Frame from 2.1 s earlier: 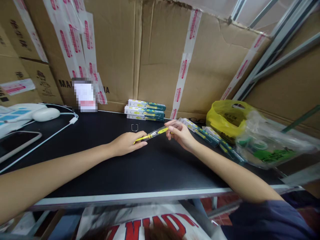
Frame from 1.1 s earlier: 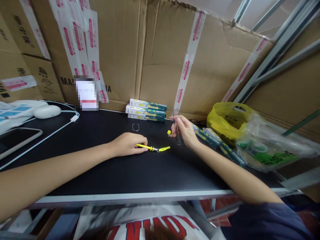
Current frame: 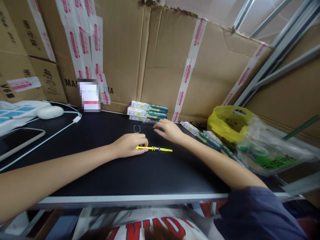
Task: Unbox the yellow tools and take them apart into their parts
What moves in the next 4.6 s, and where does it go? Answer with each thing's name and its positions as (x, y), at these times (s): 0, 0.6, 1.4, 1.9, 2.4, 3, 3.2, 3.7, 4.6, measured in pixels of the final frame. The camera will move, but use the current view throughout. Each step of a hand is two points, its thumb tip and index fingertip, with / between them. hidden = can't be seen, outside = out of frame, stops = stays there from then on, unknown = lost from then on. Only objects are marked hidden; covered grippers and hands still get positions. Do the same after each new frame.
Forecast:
yellow tool shaft: (146, 148) (145, 146) (149, 148) (152, 150) (149, 153) (148, 152) stops
flat yellow tool tip: (166, 150) (163, 147) (161, 149) (163, 151) (159, 153) (158, 155) (158, 155) (161, 153) (158, 151)
left hand: (146, 149)/(144, 149) (146, 148)/(146, 146) (153, 152)/(153, 150) (153, 151)/(153, 152) (153, 155)/(151, 155) (154, 156)/(152, 157) (153, 156)/(154, 156) (152, 153)/(148, 155) (152, 152)/(145, 155)
right hand: (156, 130)/(155, 129) (163, 147)/(162, 148) (163, 149)/(159, 148) (161, 155)/(161, 152) (160, 155)/(161, 155) (159, 154)/(160, 157) (159, 153)/(161, 157) (159, 156)/(162, 155) (159, 154)/(164, 156)

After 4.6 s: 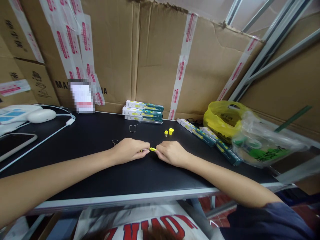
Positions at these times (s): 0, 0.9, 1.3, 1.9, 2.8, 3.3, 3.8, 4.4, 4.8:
yellow tool shaft: (142, 150) (142, 148) (143, 148) (145, 150) (153, 140) (148, 145) (146, 141) (147, 147) (149, 150)
flat yellow tool tip: (154, 149) (175, 136) stops
yellow sliding collar: hidden hidden hidden hidden (143, 137) (144, 133) (146, 140) (143, 147) (140, 146)
left hand: (148, 151)/(142, 154) (147, 150)/(145, 149) (143, 151)/(149, 147) (148, 152)/(152, 148) (142, 139)/(145, 135) (144, 135)/(146, 131) (145, 141)/(149, 137) (148, 150)/(148, 148) (145, 152)/(151, 149)
right hand: (156, 152)/(161, 154) (178, 136)/(179, 137) (174, 136)/(179, 135) (150, 154)/(154, 151) (159, 145)/(165, 143) (155, 163)/(154, 154) (158, 150)/(153, 139) (149, 162)/(147, 154) (149, 160)/(149, 154)

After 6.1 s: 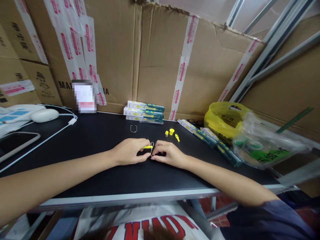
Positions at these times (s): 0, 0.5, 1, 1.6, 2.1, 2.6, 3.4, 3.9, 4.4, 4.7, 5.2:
metal wire hook: (151, 149) (151, 152) (151, 151) (152, 144) (154, 143) (154, 144) (154, 139) (154, 141) stops
left hand: (148, 154)/(147, 152) (152, 163)/(144, 152) (151, 158)/(144, 151) (150, 151)/(147, 154) (149, 150)/(154, 138) (148, 149)/(153, 139) (147, 146)/(144, 145) (148, 147)/(144, 147) (147, 146)/(144, 147) (146, 147)/(145, 149) (148, 148)/(144, 151)
right hand: (152, 159)/(152, 158) (152, 161)/(153, 160) (154, 157)/(153, 157) (153, 151)/(154, 155) (152, 153)/(155, 158) (150, 150)/(154, 158) (151, 145)/(156, 153) (151, 150)/(159, 154) (150, 147)/(156, 153) (150, 146)/(153, 153) (152, 148)/(157, 159)

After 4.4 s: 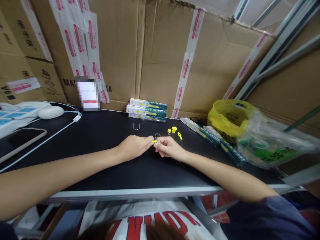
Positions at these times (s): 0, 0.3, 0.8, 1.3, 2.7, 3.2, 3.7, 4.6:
yellow tool shaft: (153, 141) (153, 143) (154, 144) (154, 144) (138, 128) (147, 141) stops
metal wire hook: (158, 137) (158, 137) (159, 138) (158, 138) (153, 153) (149, 125) (136, 126) (129, 130)
left hand: (150, 144)/(147, 145) (149, 144)/(147, 146) (151, 146)/(147, 148) (151, 146)/(147, 146) (140, 132)/(135, 133) (146, 143)/(141, 144) (147, 144)/(142, 145) (145, 144)/(149, 140)
right hand: (153, 144)/(159, 151) (153, 143)/(156, 150) (155, 146)/(160, 156) (153, 147)/(159, 155) (152, 157)/(164, 162) (144, 132)/(152, 138) (135, 124)/(139, 126) (152, 128)/(151, 135)

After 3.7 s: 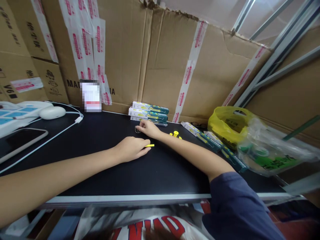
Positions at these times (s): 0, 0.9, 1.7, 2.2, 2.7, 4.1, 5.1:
yellow tool shaft: (150, 145) (149, 146) (153, 147) (152, 147) (151, 145) (152, 148) (152, 125)
metal wire hook: (138, 129) (132, 134) stops
yellow sliding collar: hidden (143, 146) (153, 146) (157, 146) (175, 131) hidden hidden
left hand: (148, 148)/(143, 149) (147, 148)/(151, 143) (149, 147)/(152, 140) (150, 148)/(151, 145) (149, 146)/(150, 145) (150, 149)/(151, 148) (152, 155)/(157, 152)
right hand: (136, 127)/(140, 129) (154, 132)/(153, 139) (152, 153)/(152, 144) (154, 152)/(155, 147) (173, 134)/(174, 131) (155, 150)/(155, 145) (157, 127)/(160, 126)

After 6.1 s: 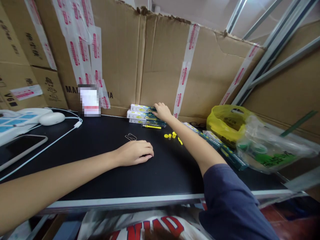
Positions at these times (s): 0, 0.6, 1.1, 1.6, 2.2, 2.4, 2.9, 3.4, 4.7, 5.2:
white and green tool box: (148, 109) (148, 108) (149, 109) (158, 133) (162, 137) (161, 137) (161, 139) (161, 138) (164, 134) (163, 134)
left hand: (150, 156)/(152, 157) (150, 155)/(152, 157) (143, 133)/(148, 130) (140, 129)/(144, 126) (143, 133)/(146, 131) (143, 134)/(146, 132) (142, 135)/(146, 133) (141, 136)/(146, 134) (136, 131)/(141, 134) (142, 132)/(141, 136)
right hand: (153, 112)/(154, 108) (157, 112)/(154, 107) (164, 113)/(161, 108) (175, 138)/(172, 130) (173, 142)/(172, 133) (173, 142)/(172, 134) (173, 144)/(172, 136) (172, 144)/(172, 137) (174, 142)/(174, 134) (174, 142)/(173, 134)

